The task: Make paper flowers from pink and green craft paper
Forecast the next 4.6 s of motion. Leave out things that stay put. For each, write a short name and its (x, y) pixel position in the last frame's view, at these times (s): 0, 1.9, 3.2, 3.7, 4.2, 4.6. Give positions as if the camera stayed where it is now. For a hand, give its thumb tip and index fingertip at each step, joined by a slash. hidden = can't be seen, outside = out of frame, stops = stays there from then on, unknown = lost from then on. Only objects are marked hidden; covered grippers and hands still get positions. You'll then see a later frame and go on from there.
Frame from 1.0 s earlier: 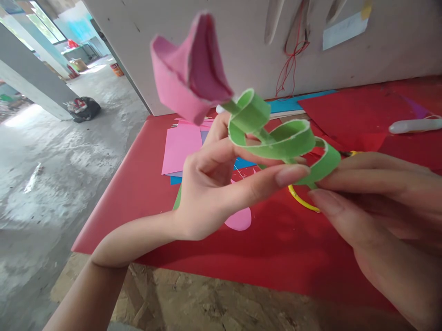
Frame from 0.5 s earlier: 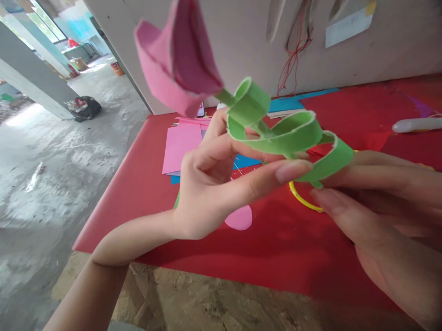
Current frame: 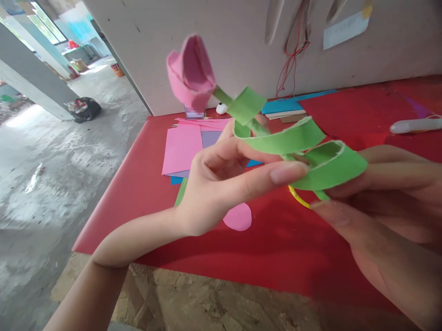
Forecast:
pink paper flower with green spiral stem: (259, 124) (261, 142) (256, 123) (259, 121) (228, 132) (222, 190)
right hand: (305, 195)/(307, 191) (314, 194)/(318, 198) unknown

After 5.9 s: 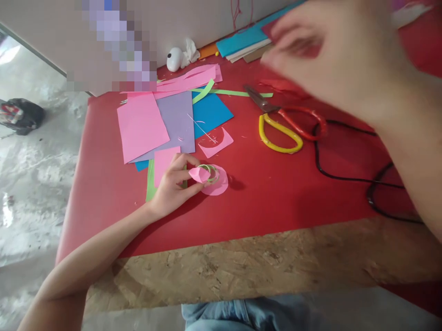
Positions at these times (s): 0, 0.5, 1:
pink paper flower with green spiral stem: (206, 175) (204, 172) (192, 161)
right hand: (264, 72)/(267, 35) (357, 119)/(378, 112) unknown

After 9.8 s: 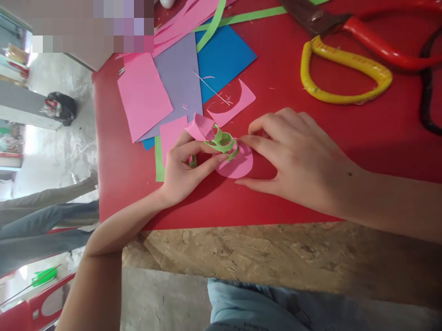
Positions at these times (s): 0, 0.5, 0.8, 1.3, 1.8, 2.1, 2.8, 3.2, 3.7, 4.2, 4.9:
left hand: (229, 153)/(221, 158) (228, 156)/(225, 155) (228, 155)/(224, 154) (228, 155)/(224, 156) (226, 156)/(225, 156) (228, 157)/(224, 157) (229, 158)/(228, 156) stops

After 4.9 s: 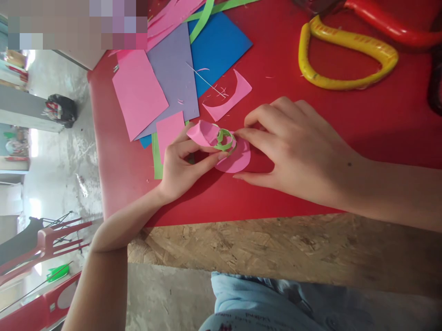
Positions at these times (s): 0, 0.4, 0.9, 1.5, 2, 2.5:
pink paper flower with green spiral stem: (214, 138) (216, 139) (221, 142) stops
left hand: (226, 153)/(227, 151) (225, 154)/(227, 150) (225, 153)/(222, 156) (224, 152)/(221, 159) stops

